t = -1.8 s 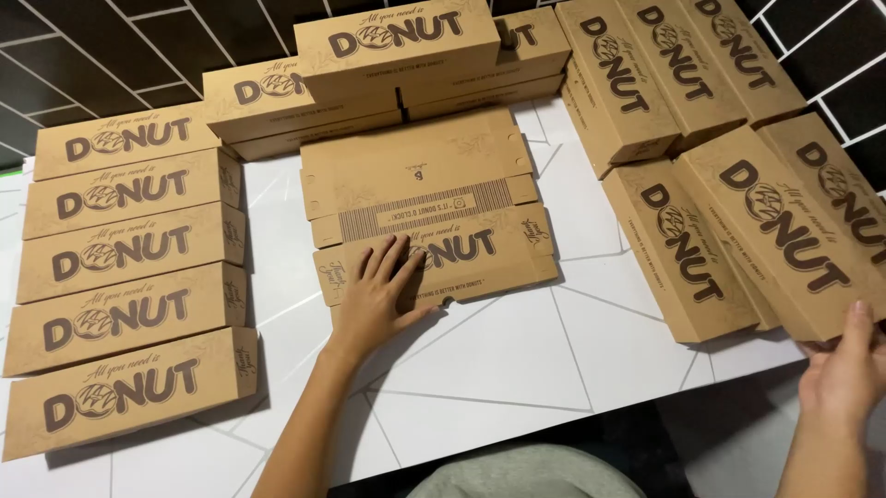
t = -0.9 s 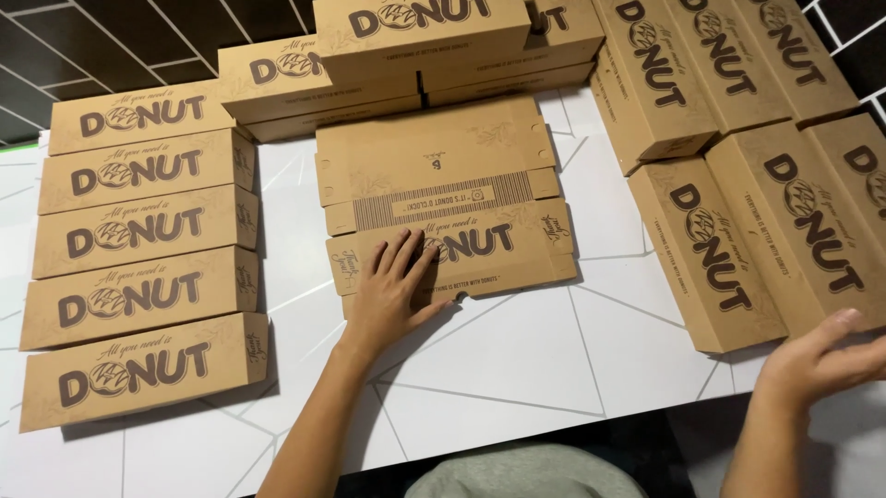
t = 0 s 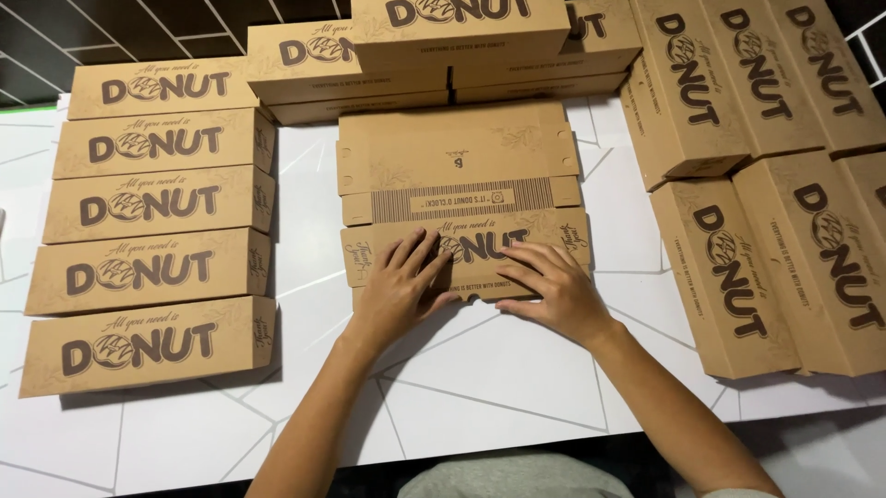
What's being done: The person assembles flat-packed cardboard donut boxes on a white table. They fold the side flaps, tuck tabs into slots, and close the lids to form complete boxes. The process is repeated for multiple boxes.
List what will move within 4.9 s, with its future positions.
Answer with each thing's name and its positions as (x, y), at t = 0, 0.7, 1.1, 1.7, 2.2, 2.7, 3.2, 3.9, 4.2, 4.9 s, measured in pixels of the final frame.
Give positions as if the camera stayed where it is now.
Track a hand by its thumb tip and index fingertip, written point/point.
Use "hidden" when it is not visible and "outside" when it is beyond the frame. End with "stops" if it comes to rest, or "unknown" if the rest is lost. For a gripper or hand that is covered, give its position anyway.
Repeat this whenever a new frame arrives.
foldable brown cardboard donut box blank: (462, 201) (462, 201) (462, 201) (462, 201) (462, 201) (462, 201) (460, 198) (461, 193) (468, 182) (476, 232)
left hand: (456, 297)/(450, 254) (459, 305)/(453, 256) (458, 307)/(452, 256) (458, 307)/(452, 258) (458, 305)/(453, 259) (458, 302)/(455, 269) (457, 300)/(456, 270) (358, 245)/(362, 238) (343, 225)/(348, 222) (335, 171)/(333, 171)
right hand: (496, 304)/(495, 271) (494, 301)/(492, 270) (496, 300)/(495, 270) (497, 299)/(496, 269) (496, 297)/(497, 269) (498, 296)/(498, 269) (500, 296)/(501, 270) (586, 239)/(578, 233) (624, 209)/(613, 208) (594, 131)/(587, 123)

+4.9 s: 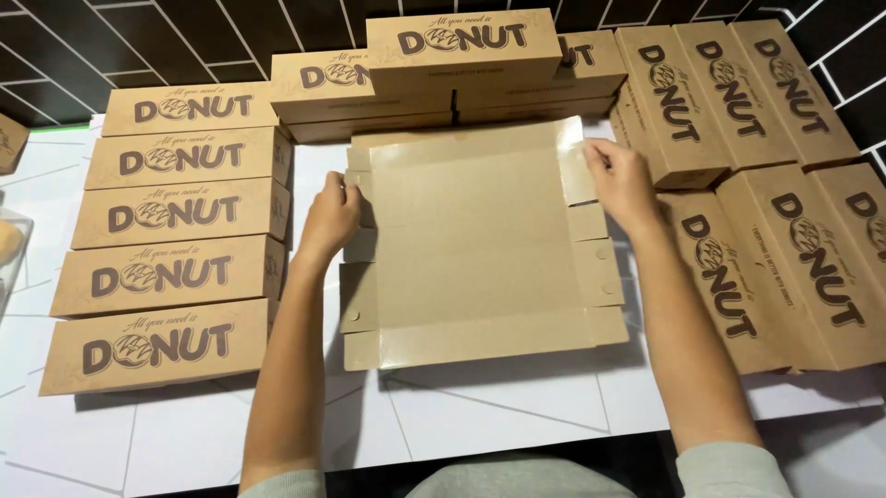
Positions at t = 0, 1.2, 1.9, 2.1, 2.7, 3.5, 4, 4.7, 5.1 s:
foldable brown cardboard donut box blank: (479, 246) (465, 209) (460, 216) (460, 215) (468, 219) (460, 211) (459, 205) (456, 197) (459, 197)
left hand: (350, 186)/(348, 187) (385, 299)/(384, 274) (348, 285)/(335, 279) (342, 289)/(331, 276) (397, 307)/(395, 295) (394, 277)/(377, 262) (391, 278)/(371, 250) (392, 275)/(384, 262) (393, 274)/(394, 270)
right hand: (588, 151)/(582, 145) (569, 268)/(584, 259) (575, 267)/(601, 286) (574, 270)/(585, 280) (544, 295)/(557, 302) (553, 267)/(569, 270) (555, 257)/(567, 257) (557, 251)/(561, 241) (561, 250)/(589, 220)

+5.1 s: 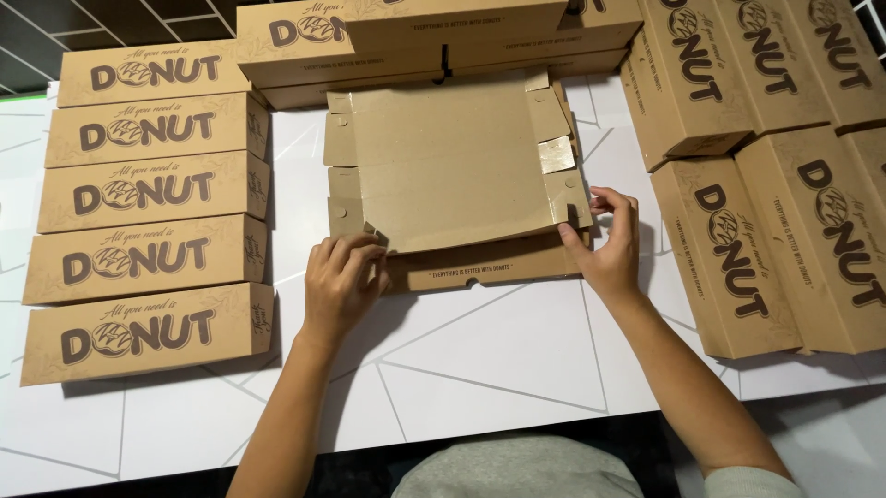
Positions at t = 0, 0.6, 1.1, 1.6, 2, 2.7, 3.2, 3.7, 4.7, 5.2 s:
left hand: (380, 254)/(381, 250) (409, 255)/(421, 226) (552, 236)/(552, 203) (546, 239)/(552, 213) (545, 239)/(552, 212) (545, 238)/(557, 216) (547, 241)/(559, 220) (546, 241)/(560, 219) (311, 225)/(316, 219) (349, 239)/(358, 250)
right hand: (563, 225)/(595, 192) (567, 226)/(570, 211) (574, 219)/(566, 213) (577, 216)/(571, 208) (577, 218)/(571, 211) (576, 217)/(575, 200) (580, 214)/(580, 201) (573, 216)/(574, 207) (540, 240)/(542, 228) (399, 270)/(380, 249)

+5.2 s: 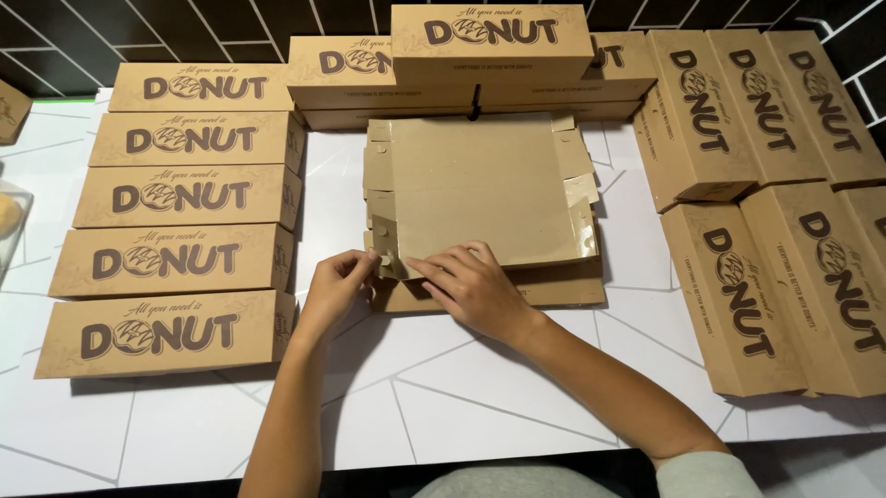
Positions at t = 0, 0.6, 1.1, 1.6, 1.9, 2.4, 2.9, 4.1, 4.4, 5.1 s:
left hand: (376, 254)/(382, 265) (384, 254)/(389, 269) (386, 253)/(390, 268) (386, 257)/(394, 268) (392, 255)/(397, 268) (392, 255)/(398, 268) (394, 257)/(399, 272) (399, 263)/(385, 261) (379, 273)/(367, 251) (386, 254)/(371, 243)
right hand: (426, 285)/(410, 264) (413, 276)/(394, 253) (415, 276)/(396, 258) (420, 276)/(398, 260) (421, 271)/(403, 251) (421, 274)/(400, 248) (424, 275)/(400, 252) (423, 288)/(403, 277) (495, 236)/(487, 229) (565, 253)/(579, 245)

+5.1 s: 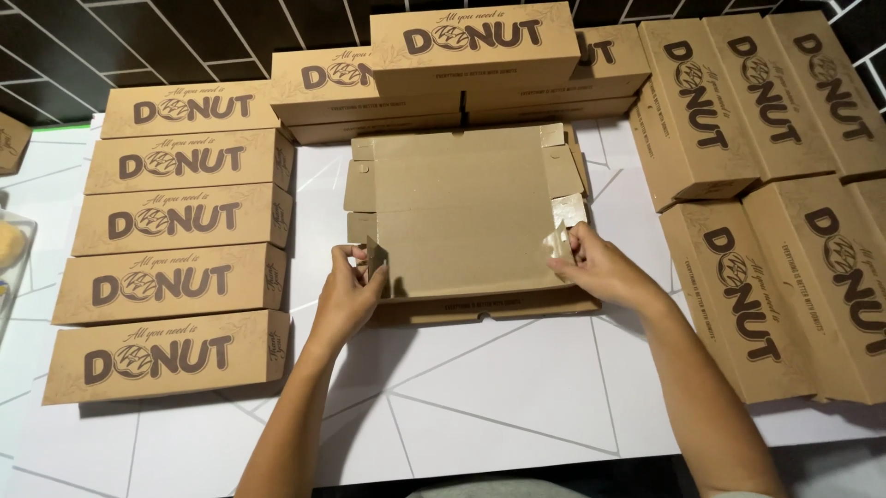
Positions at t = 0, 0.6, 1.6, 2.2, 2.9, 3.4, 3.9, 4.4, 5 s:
foldable brown cardboard donut box blank: (467, 212) (466, 214) (473, 205) (480, 204) (473, 200) (472, 195) (472, 192) (472, 192) (443, 188)
left hand: (376, 269)/(361, 258) (370, 206)/(377, 216) (373, 194)/(362, 187) (386, 192)/(374, 195) (382, 202)/(394, 219) (383, 199)/(387, 204) (375, 198)/(372, 194) (379, 198)/(392, 219) (347, 188)/(321, 168)
right hand: (558, 260)/(573, 251) (557, 193)/(558, 201) (559, 168)/(561, 172) (575, 168)/(572, 164) (553, 184)/(550, 193) (553, 185)/(543, 207) (556, 180)/(547, 189) (565, 184)/(558, 198) (533, 199)/(533, 186)

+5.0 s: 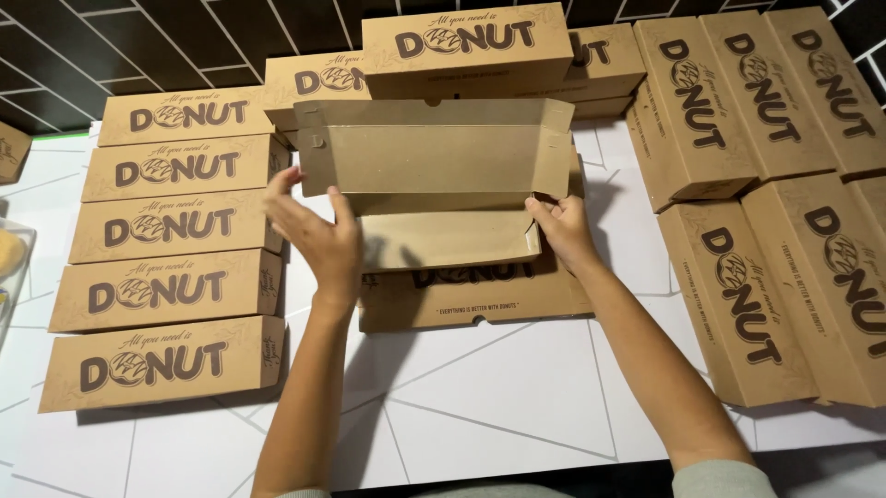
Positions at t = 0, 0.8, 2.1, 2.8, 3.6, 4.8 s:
left hand: (339, 192)/(312, 174) (505, 224)/(507, 217) (512, 222)/(507, 223) (516, 225)/(509, 225) (517, 226)/(510, 225) (513, 225)/(514, 217)
right hand: (528, 200)/(529, 188) (511, 204)/(525, 217) (526, 216)/(538, 198) (515, 211)/(533, 195) stops

